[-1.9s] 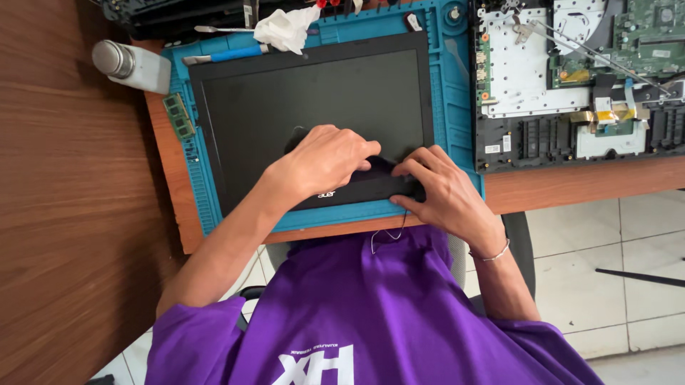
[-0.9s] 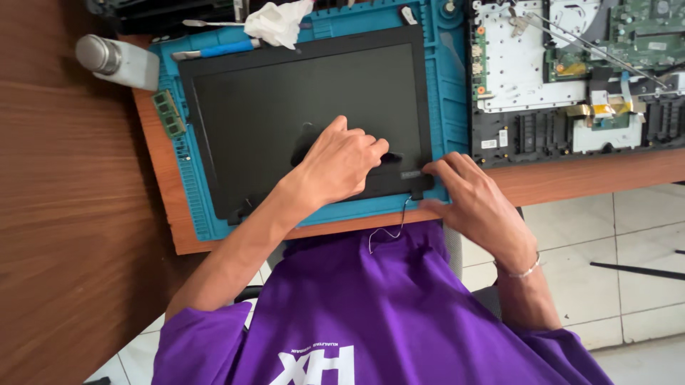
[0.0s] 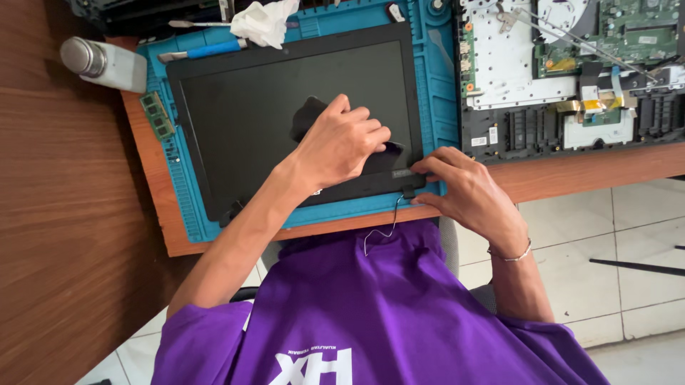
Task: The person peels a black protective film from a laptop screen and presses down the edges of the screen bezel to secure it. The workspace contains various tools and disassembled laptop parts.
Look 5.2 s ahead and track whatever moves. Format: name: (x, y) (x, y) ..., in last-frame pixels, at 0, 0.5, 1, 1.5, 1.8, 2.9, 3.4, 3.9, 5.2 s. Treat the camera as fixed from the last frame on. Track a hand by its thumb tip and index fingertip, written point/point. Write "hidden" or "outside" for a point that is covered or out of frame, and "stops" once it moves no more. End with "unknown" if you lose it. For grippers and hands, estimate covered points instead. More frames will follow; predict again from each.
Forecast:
Acer laptop screen with black bezel: (296, 121) (294, 118) (296, 122) (297, 126) (299, 125) (298, 128) (302, 133) (298, 133) (304, 138)
black film sheet: (342, 137) (354, 154) (319, 148) (289, 159) (297, 165) (288, 53) (299, 44) (309, 27) (306, 27)
left hand: (380, 146)/(368, 145) (378, 150)/(374, 150) (370, 159)/(368, 163) (338, 165)/(337, 173) (344, 171)/(342, 170) (302, 39)/(311, 29) (324, 12)/(330, 3) (344, 17)/(346, 11) (355, 214)/(346, 190)
right hand: (415, 203)/(415, 168) (417, 204)/(414, 169) (402, 201)/(401, 169) (397, 203)/(396, 168) (369, 206)/(366, 173) (361, 208)/(371, 183) (363, 212)/(370, 185) (362, 211)/(368, 184) (352, 225)/(366, 184)

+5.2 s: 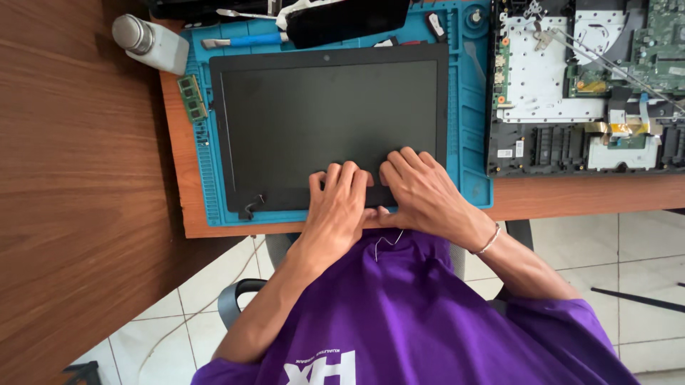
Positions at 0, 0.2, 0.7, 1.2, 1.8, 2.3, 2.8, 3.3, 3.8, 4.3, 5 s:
left hand: (374, 210)/(368, 185) (374, 208)/(366, 188) (377, 207)/(367, 187) (363, 214)/(364, 190) (350, 216)/(361, 195) (346, 220)/(345, 193) (345, 215)/(337, 196) (333, 215)/(324, 199) (324, 222)/(315, 196) (314, 218)/(301, 200) (303, 221)/(288, 201)
right hand: (371, 220)/(389, 181) (383, 217)/(387, 189) (379, 223)/(388, 190) (370, 219)/(384, 186) (370, 219)/(385, 187) (369, 219)/(387, 193) (355, 222)/(366, 197) (350, 219)/(359, 199) (346, 220)/(353, 201) (335, 220)/(345, 202) (324, 222)/(338, 200)

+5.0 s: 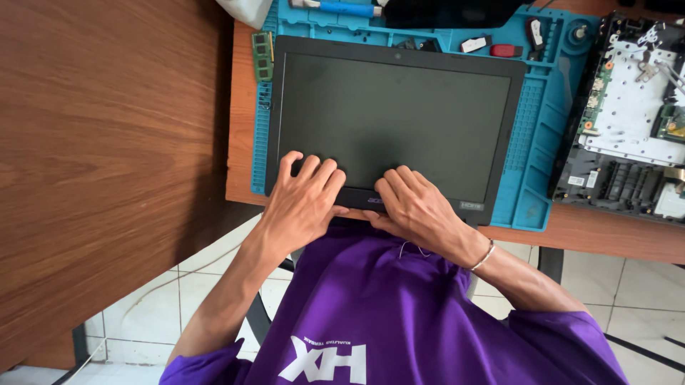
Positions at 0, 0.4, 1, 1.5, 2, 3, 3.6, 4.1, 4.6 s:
Acer laptop screen with black bezel: (390, 127) (388, 130) (419, 128) (418, 125) (416, 120) (415, 115) (413, 118) (416, 121) (414, 128)
left hand: (345, 207)/(335, 184) (336, 212)/(329, 182) (361, 206)/(355, 181) (362, 203)/(354, 172) (359, 198)/(345, 171) (339, 194)/(322, 168) (336, 196)/(322, 171) (378, 216)/(377, 175) (410, 211)/(402, 188)
right hand: (367, 213)/(388, 195) (368, 215)/(387, 193) (395, 215)/(415, 191) (361, 207)/(385, 186) (367, 206)/(376, 178) (345, 197)/(360, 176) (388, 205)/(408, 183) (421, 214)/(429, 190) (433, 223)/(451, 199)

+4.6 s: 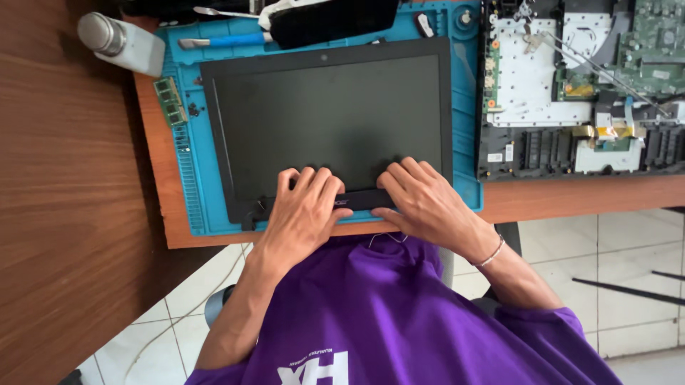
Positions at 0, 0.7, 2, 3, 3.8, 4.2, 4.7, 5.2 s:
Acer laptop screen with black bezel: (333, 129) (314, 115) (318, 118) stops
left hand: (351, 209)/(338, 189) (345, 200)/(324, 180) (375, 205)/(361, 181) (401, 195)/(399, 170) (404, 193)/(391, 178) (406, 195)/(397, 173) (408, 190)/(394, 172) (393, 202)/(391, 174)
right hand: (375, 215)/(384, 189) (365, 203)/(383, 172) (438, 192)/(453, 147) (435, 198)/(442, 157) (435, 200)/(426, 168) (438, 198)/(429, 170) (422, 214)/(419, 170) (410, 205)/(416, 174)

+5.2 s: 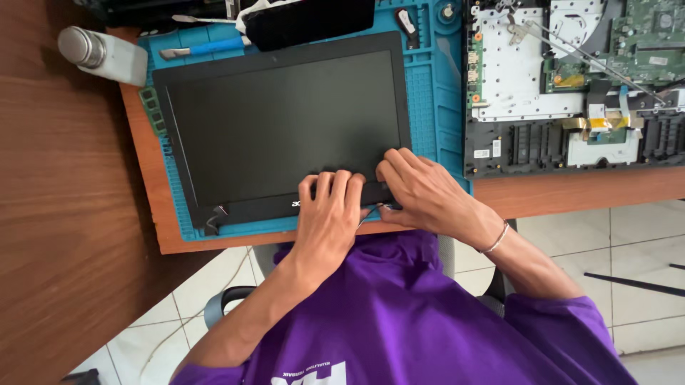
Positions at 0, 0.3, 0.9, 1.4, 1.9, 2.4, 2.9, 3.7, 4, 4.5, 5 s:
Acer laptop screen with black bezel: (287, 129) (288, 131) (290, 131) (289, 131) (285, 135) (283, 135) (284, 133) (289, 129) (297, 134) (302, 137) (304, 138)
left hand: (368, 207)/(362, 180) (370, 204)/(357, 187) (377, 209)/(360, 181) (376, 209)/(359, 180) (371, 207)/(352, 181) (377, 70)/(390, 44) (391, 64)/(396, 46) (309, 66)/(323, 26) (292, 73)/(299, 43) (301, 69)/(298, 47) (290, 70)/(287, 50)
right hand: (384, 210)/(387, 179) (381, 216)/(385, 180) (383, 219)/(379, 177) (394, 116)/(419, 79) (385, 82)/(409, 72) (388, 84)/(409, 82) (390, 86)/(408, 87) (392, 79)/(412, 88) (398, 75)/(413, 91) (399, 70)/(411, 93) (401, 69)/(413, 91)

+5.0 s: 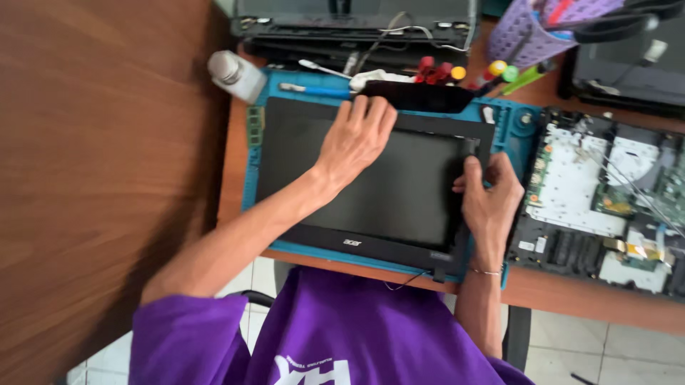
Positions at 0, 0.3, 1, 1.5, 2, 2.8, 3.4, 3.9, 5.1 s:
left hand: (374, 122)/(379, 107) (369, 125)/(376, 104) (326, 118)/(312, 96) (334, 122)/(303, 90) (313, 120)/(284, 90) (286, 123)/(259, 108) (290, 118)/(266, 113) (289, 111)/(266, 110) (292, 121)/(274, 109)
right hand: (471, 155)/(475, 175) (476, 155)/(475, 172) (476, 154)/(478, 174) (479, 156)/(476, 173) (483, 155)/(476, 167) (479, 148)/(478, 167) (484, 150)/(484, 169) (482, 157)/(488, 159) (333, 141)/(328, 114)

